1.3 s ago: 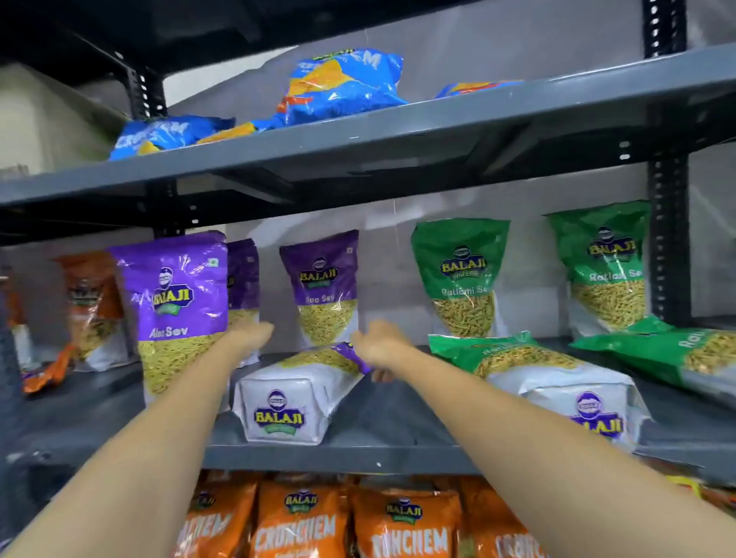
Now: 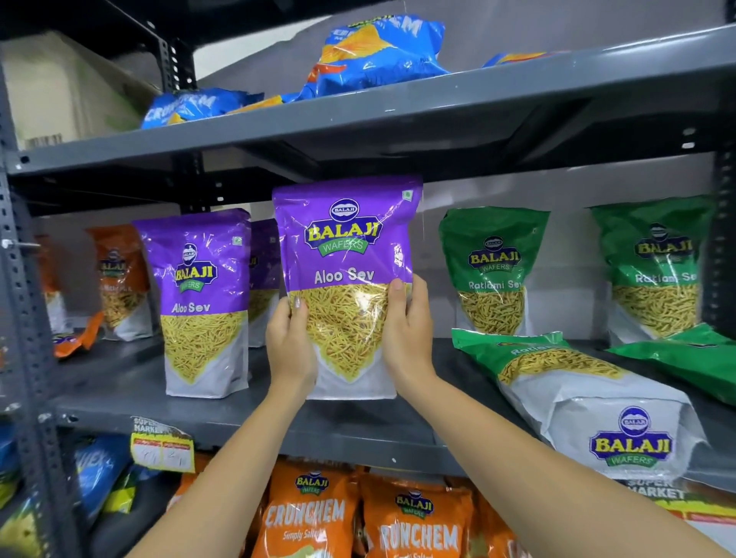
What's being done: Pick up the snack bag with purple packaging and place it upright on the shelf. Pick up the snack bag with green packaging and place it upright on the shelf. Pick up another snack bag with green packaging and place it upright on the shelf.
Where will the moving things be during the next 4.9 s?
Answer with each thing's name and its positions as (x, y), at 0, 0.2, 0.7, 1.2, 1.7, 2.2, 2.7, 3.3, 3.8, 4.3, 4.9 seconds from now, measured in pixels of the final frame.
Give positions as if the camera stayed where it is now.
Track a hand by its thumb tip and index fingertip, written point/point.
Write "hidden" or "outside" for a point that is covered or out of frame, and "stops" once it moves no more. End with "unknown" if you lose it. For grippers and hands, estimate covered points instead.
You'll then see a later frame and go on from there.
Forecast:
purple Aloo Sev snack bag: (345, 290) (345, 286) (331, 307) stops
green Ratlami Sev snack bag: (581, 397) (581, 397) (581, 397) (581, 397) (577, 396) (559, 382) (559, 297) (494, 293) (481, 300) stops
green Ratlami Sev snack bag: (696, 366) (696, 366) (696, 366) (696, 366) (696, 366) (696, 366) (696, 366) (696, 366) (696, 366) (696, 366) outside
left hand: (301, 301)/(317, 308) (299, 296)/(314, 300) (299, 321)/(309, 314) (292, 325)/(271, 312) (502, 340)/(482, 386) (497, 365)/(508, 367) (489, 285)/(516, 275) (439, 290)/(455, 291) (420, 299)/(424, 290) (453, 306)/(427, 288) (721, 337)/(689, 380)
right hand: (397, 280)/(389, 280) (391, 284)/(383, 281) (367, 309)/(366, 300) (380, 308)/(394, 292) (561, 300)/(573, 320) (557, 320)/(585, 332) (646, 257)/(620, 270) (555, 280)/(546, 285) (538, 293)/(531, 286) outside outside

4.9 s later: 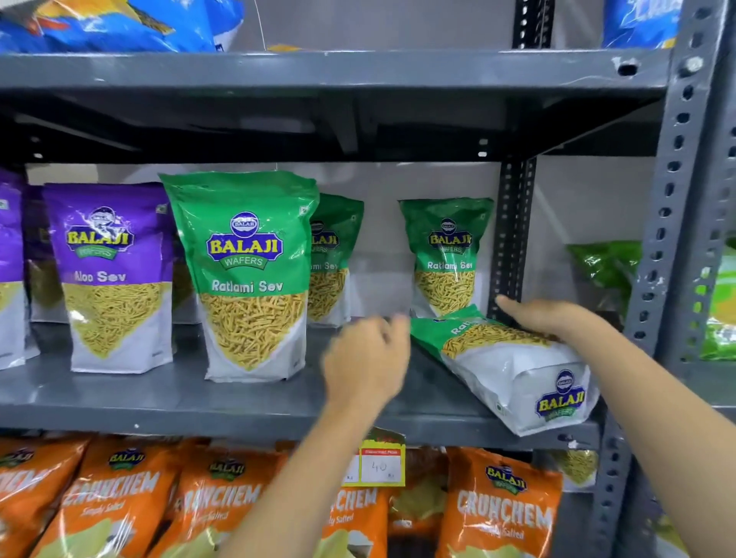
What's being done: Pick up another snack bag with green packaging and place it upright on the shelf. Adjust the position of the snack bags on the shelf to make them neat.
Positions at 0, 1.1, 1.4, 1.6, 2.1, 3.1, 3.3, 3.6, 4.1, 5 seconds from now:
green Ratlami Sev snack bag: (247, 278) (247, 278) (247, 278) (247, 278) (247, 278) (247, 278) (251, 278) (272, 279) stops
green Ratlami Sev snack bag: (506, 366) (454, 267) (446, 279) (442, 284) (445, 283) (480, 285) stops
left hand: (399, 310)/(390, 346) (403, 292)/(429, 307) (399, 300)/(415, 299) (402, 308)/(412, 299) (402, 324)/(407, 318) (186, 322)/(190, 311) (194, 323)/(207, 332) (213, 327)/(233, 333) (154, 322)/(167, 305) (58, 311)/(71, 317)
right hand: (488, 295)/(516, 316) (508, 275)/(499, 271) (487, 294)/(482, 289) (485, 296)/(478, 294) (442, 377)/(472, 306) (295, 346)/(330, 299) (262, 349)/(297, 316) (281, 354)/(308, 328) (296, 320)/(318, 289) (110, 353)/(161, 335)

